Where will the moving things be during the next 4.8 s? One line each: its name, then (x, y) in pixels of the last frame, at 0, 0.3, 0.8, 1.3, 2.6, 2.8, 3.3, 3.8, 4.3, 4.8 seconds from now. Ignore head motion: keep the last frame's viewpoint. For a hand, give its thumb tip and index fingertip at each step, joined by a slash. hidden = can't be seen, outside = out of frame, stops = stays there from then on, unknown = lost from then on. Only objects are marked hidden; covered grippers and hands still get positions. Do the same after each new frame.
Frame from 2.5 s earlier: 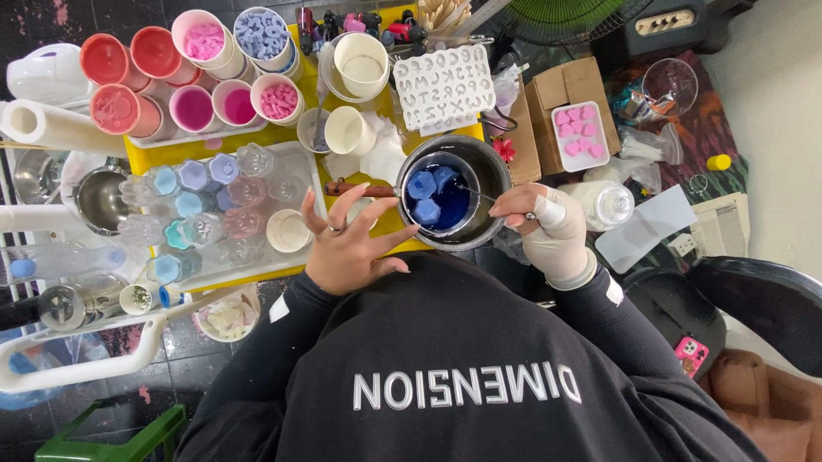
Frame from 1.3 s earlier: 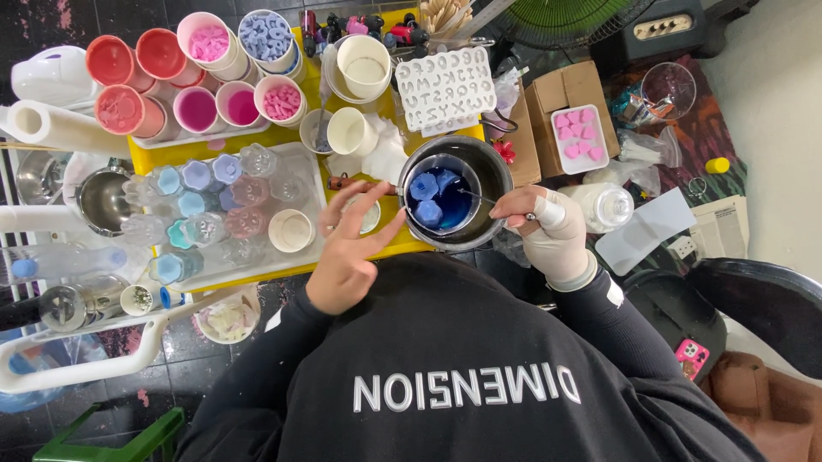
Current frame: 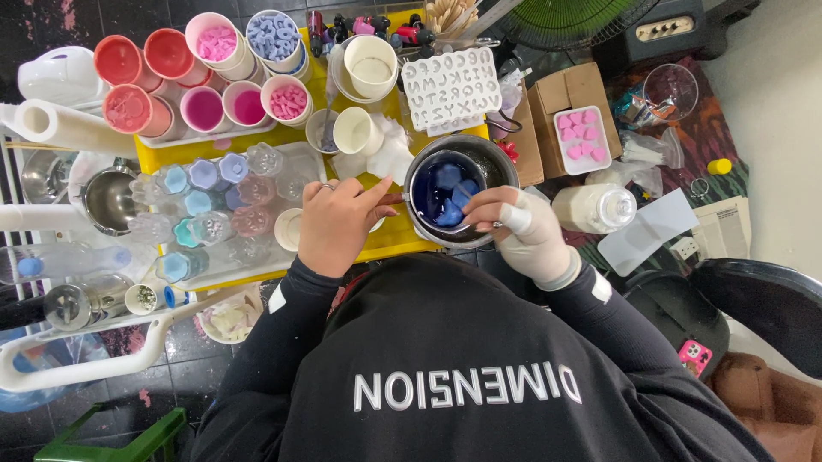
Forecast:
thin metal stirring spoon: (470, 216) (488, 230) (451, 231) hidden (489, 180) (465, 226) (472, 216) (475, 197) (458, 210) (452, 229)
blue hexagonal wax piece: (447, 177) (429, 209) (426, 191) (423, 192) (439, 219) (431, 214) (429, 217) (450, 220) hidden hidden
blue hexagonal wax piece: (448, 213) (453, 213) (447, 175) (446, 181) (459, 204) (457, 209) (452, 221) (459, 195) hidden hidden
blue hexagonal wax piece: (464, 194) (426, 187) (460, 197) (455, 202) (426, 202) (426, 200) (426, 194) (430, 218) hidden hidden
left hand: (393, 213)/(390, 180) (392, 214)/(390, 181) (391, 212)/(387, 183) (391, 214)/(387, 184) (392, 217)/(387, 187) (393, 219)/(388, 186) (393, 218)/(387, 189) (391, 216)/(386, 204) stops
right hand: (474, 224)/(474, 220) (491, 229)/(494, 228) (450, 244)/(450, 239) (408, 276)/(405, 268) (490, 184)/(492, 179) (470, 224)/(464, 219) (475, 222)/(467, 214) (480, 205)/(468, 199) (465, 219)/(451, 211) (454, 240)/(444, 231)

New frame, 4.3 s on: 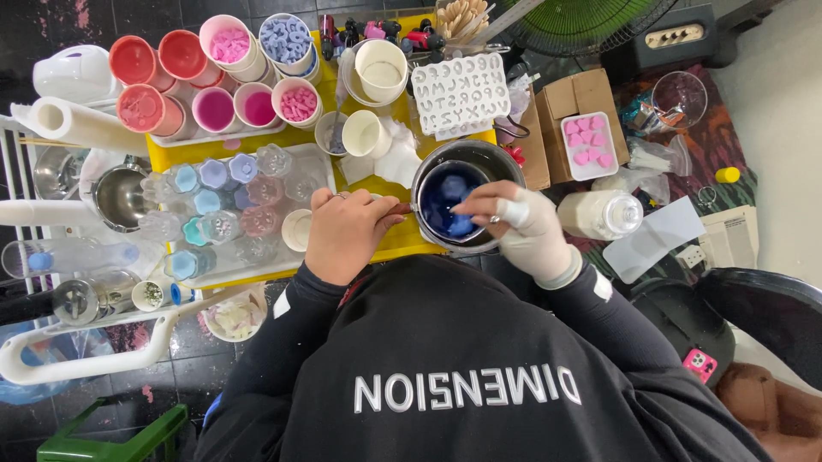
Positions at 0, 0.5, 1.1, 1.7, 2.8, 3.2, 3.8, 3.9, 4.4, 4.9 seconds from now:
thin metal stirring spoon: (467, 213) (461, 232) (466, 229) (470, 233) (497, 203) (468, 218) (468, 228) (468, 215) (468, 234) (484, 233)
blue hexagonal wax piece: hidden hidden hidden hidden (454, 226) hidden hidden hidden hidden (438, 215)
blue hexagonal wax piece: hidden hidden hidden hidden (474, 208) hidden hidden hidden hidden (460, 217)
blue hexagonal wax piece: hidden hidden hidden hidden (437, 211) hidden hidden hidden hidden (437, 194)
right hand: (474, 222)/(460, 214) (462, 242)/(453, 233) (467, 237)/(458, 230) (472, 241)/(465, 234) (495, 212)/(493, 205) (467, 230)/(458, 222) (471, 236)/(460, 230) (472, 227)/(459, 217) (472, 239)/(464, 236) (485, 235)/(482, 231)

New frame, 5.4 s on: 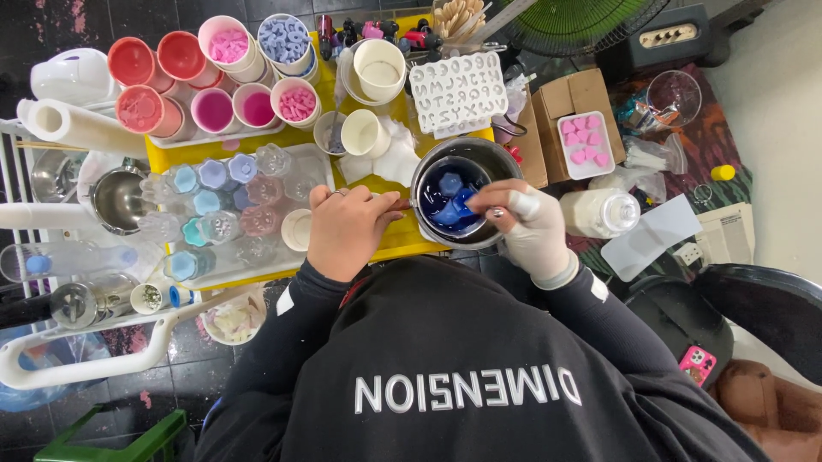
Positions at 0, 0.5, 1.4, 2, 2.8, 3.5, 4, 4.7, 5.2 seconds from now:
thin metal stirring spoon: (475, 209) (467, 207) (501, 201) (509, 195) (472, 205) (476, 211) (496, 210) (473, 208) (464, 209)
blue hexagonal wax piece: (446, 214) (456, 215) (440, 192) (434, 203) hidden hidden (434, 210) hidden hidden
blue hexagonal wax piece: (464, 203) (463, 209) (461, 220) (469, 204) hidden hidden (453, 218) hidden hidden
blue hexagonal wax piece: (450, 184) (457, 180) (437, 213) (447, 219) hidden hidden (467, 199) hidden hidden
right hand: (486, 212)/(475, 206) (468, 215)/(464, 211) (505, 208)/(496, 205) (527, 199)/(519, 198) (478, 213)/(472, 212) (477, 214)/(471, 211) (498, 207)/(494, 207) (474, 212)/(467, 208) (464, 217)/(455, 212)

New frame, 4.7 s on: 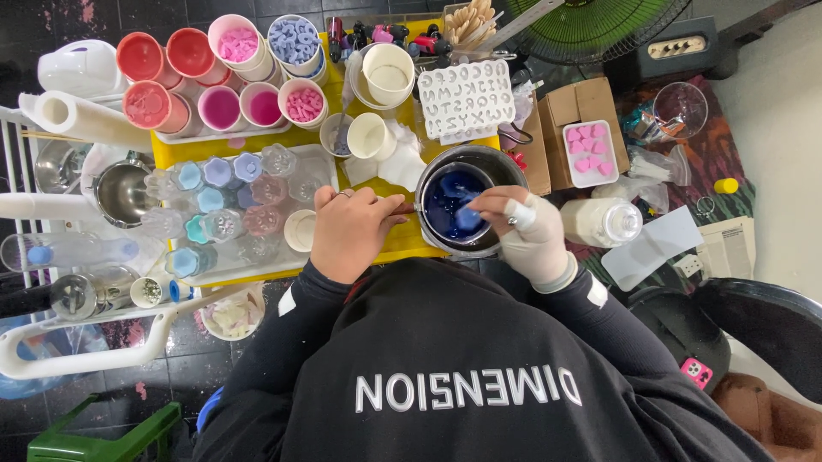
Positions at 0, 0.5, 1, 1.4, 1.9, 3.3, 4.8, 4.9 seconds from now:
blue hexagonal wax piece: hidden hidden hidden hidden hidden (439, 214) (446, 196) (446, 196)
blue hexagonal wax piece: hidden hidden hidden hidden hidden (452, 189) (473, 202) (472, 203)
right hand: (480, 215)/(474, 210) (470, 219)/(462, 215) (482, 218)/(479, 215) (486, 210)/(476, 199) (470, 222)/(465, 208) (475, 231)/(472, 225) (499, 225)/(498, 224) (495, 224)/(492, 223)

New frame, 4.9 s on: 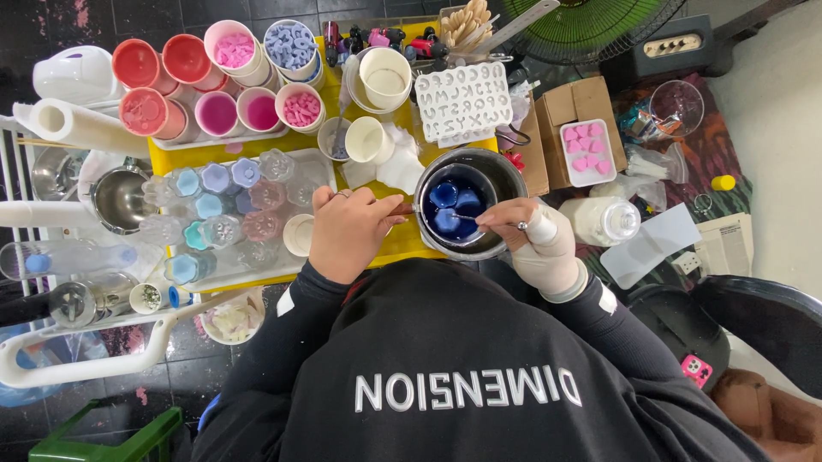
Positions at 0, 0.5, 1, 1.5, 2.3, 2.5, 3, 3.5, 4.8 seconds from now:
thin metal stirring spoon: (482, 219) (486, 210) (478, 208) (482, 217) (484, 204) (495, 208) (474, 203) (466, 214) (471, 215)
blue hexagonal wax piece: (443, 195) (440, 202) (441, 201) (441, 203) (442, 216) (439, 217) hidden hidden hidden
blue hexagonal wax piece: (447, 221) (466, 217) (463, 219) (459, 223) (468, 219) (464, 220) hidden hidden hidden
blue hexagonal wax piece: (469, 201) (462, 191) (463, 190) (463, 190) (464, 194) (448, 196) hidden hidden hidden
right hand: (492, 222)/(489, 221) (499, 217)/(499, 217) (486, 213)/(483, 213) (489, 217)/(486, 216) (487, 207)/(485, 205) (491, 209)/(494, 205) (475, 211)/(471, 204) (467, 221)/(465, 218) (467, 222)/(468, 215)

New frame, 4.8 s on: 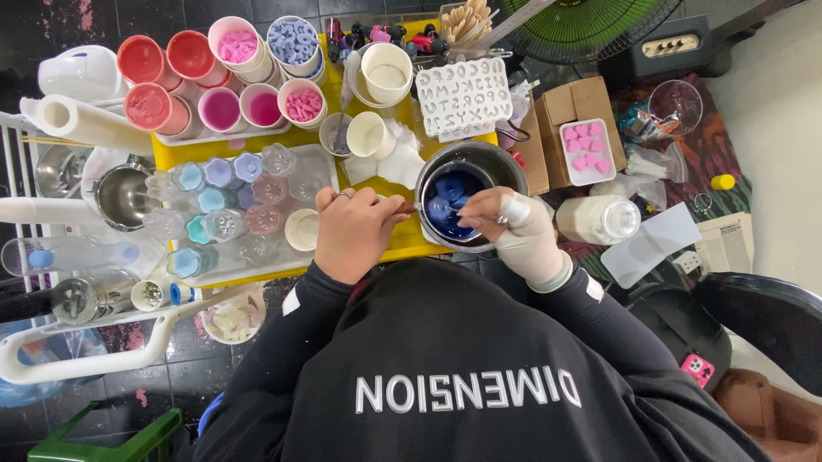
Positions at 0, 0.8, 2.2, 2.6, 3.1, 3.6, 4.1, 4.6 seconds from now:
thin metal stirring spoon: (473, 214) (487, 202) (475, 199) (485, 217) (476, 209) (475, 202) (476, 211) (491, 205)
blue hexagonal wax piece: hidden (437, 200) (439, 197) (450, 212) (448, 215) (446, 219) stops
blue hexagonal wax piece: hidden (459, 218) (458, 221) (470, 200) (470, 200) (469, 199) (468, 199) (469, 214)
blue hexagonal wax piece: hidden (460, 190) (461, 194) (445, 191) (444, 193) (444, 195) (444, 196) (454, 195)
right hand: (468, 221)/(469, 215) (477, 206)/(472, 200) (479, 203)/(476, 195) (472, 218)/(481, 209) (478, 213)/(468, 204) (476, 208)/(465, 203) (476, 217)/(472, 217) (481, 214)/(483, 209)

